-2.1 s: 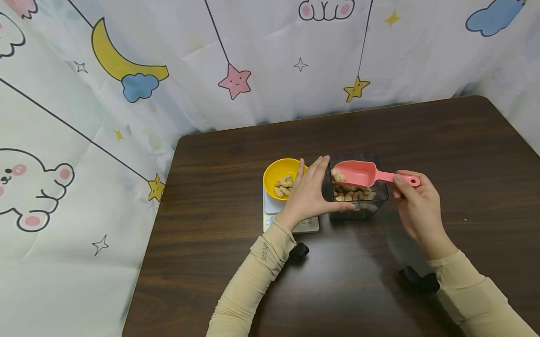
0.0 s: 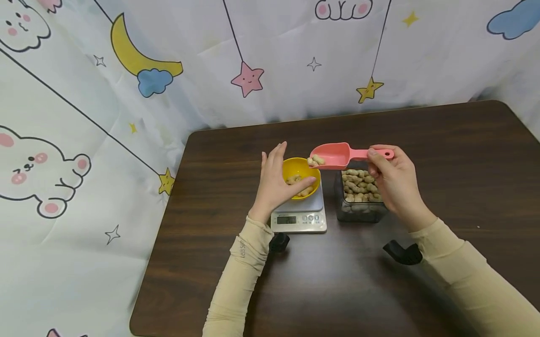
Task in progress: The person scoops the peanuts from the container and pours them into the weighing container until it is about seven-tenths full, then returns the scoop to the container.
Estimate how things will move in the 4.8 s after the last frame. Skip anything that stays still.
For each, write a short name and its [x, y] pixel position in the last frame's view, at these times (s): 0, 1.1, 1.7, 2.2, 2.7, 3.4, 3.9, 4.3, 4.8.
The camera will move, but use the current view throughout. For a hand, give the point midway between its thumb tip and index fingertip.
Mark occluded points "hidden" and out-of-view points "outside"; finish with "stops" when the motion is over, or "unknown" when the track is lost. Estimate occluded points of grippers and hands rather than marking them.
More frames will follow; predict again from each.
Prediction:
pink plastic scoop: [344, 155] [339, 158] [388, 148] [398, 167] [392, 170] [385, 174] [380, 177] stops
left hand: [302, 160] [301, 173] [333, 173] [357, 179] stops
right hand: [374, 149] [361, 154] [419, 137] [430, 151] [412, 162] [406, 171] [401, 175] [399, 176] [403, 171]

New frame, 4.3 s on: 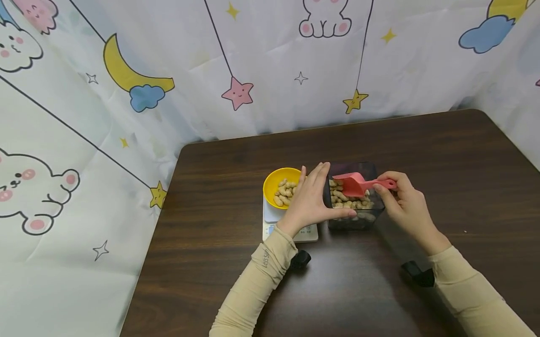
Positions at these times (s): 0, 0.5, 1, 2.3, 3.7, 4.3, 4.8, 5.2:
pink plastic scoop: [361, 184] [364, 184] [361, 183] [363, 181] [326, 167] [318, 171] [323, 168] [358, 159]
left hand: [343, 186] [344, 187] [343, 187] [343, 187] [288, 179] unknown
right hand: [382, 182] [386, 177] [386, 174] [391, 176] [351, 160] [339, 165] [347, 161] [389, 143]

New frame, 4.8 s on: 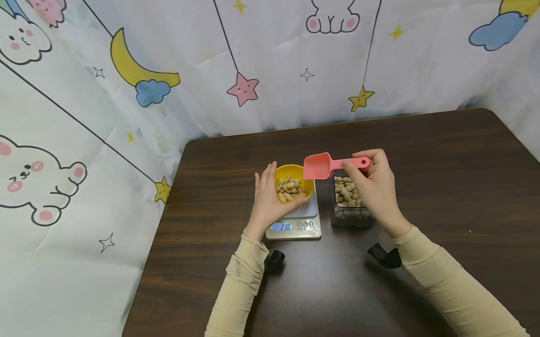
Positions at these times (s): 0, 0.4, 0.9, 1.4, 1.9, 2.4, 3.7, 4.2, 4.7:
pink plastic scoop: [328, 166] [365, 156] [389, 166] [379, 176] [378, 176] [379, 179] [367, 179] [359, 182] [358, 181]
left hand: [293, 180] [311, 174] [343, 182] [349, 184] stops
right hand: [353, 158] [397, 141] [420, 145] [400, 161] [403, 162] [394, 165] [390, 171] [381, 179] [385, 175]

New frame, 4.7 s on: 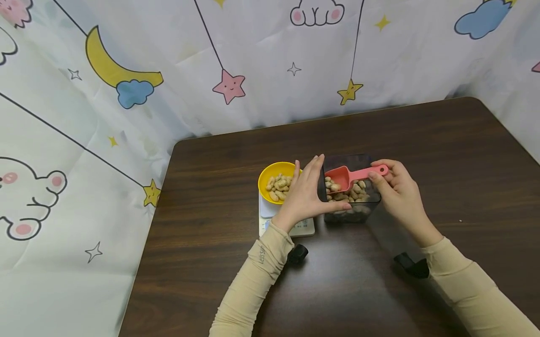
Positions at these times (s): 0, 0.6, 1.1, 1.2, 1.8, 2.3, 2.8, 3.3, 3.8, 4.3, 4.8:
pink plastic scoop: [348, 177] [359, 177] [363, 185] [362, 184] [365, 182] [363, 184] [370, 184] stops
right hand: [375, 169] [391, 168] [396, 176] [395, 178] [397, 180] [397, 184] [403, 188] stops

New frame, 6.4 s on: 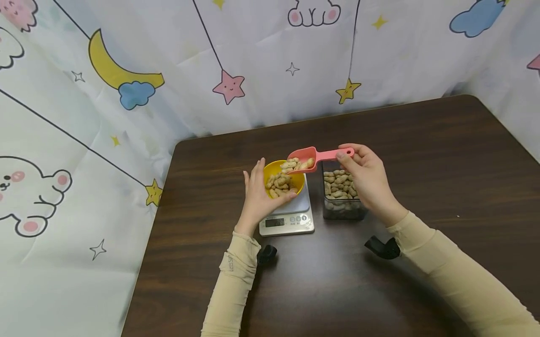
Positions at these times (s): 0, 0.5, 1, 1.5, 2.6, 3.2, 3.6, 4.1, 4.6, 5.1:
pink plastic scoop: [315, 158] [299, 166] [306, 159] [329, 141] [366, 162] [362, 173] [363, 174] [358, 178] [354, 177] [351, 178]
left hand: [281, 174] [281, 181] [280, 180] [291, 170] [335, 175] stops
right hand: [340, 150] [320, 156] [326, 151] [358, 128] [395, 144] [384, 151] [383, 156] [375, 164] [371, 169] [377, 168]

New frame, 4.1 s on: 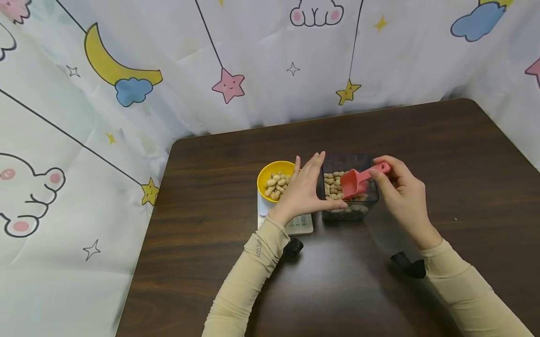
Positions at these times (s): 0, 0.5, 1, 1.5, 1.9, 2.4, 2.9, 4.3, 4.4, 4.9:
pink plastic scoop: [359, 180] [356, 179] [352, 180] [352, 180] [349, 178] [352, 179] [357, 176] [319, 155] [316, 157] [315, 162]
right hand: [377, 166] [373, 171] [379, 170] [381, 172] [377, 171] [382, 169] [390, 168] [348, 141] [343, 143] [336, 146]

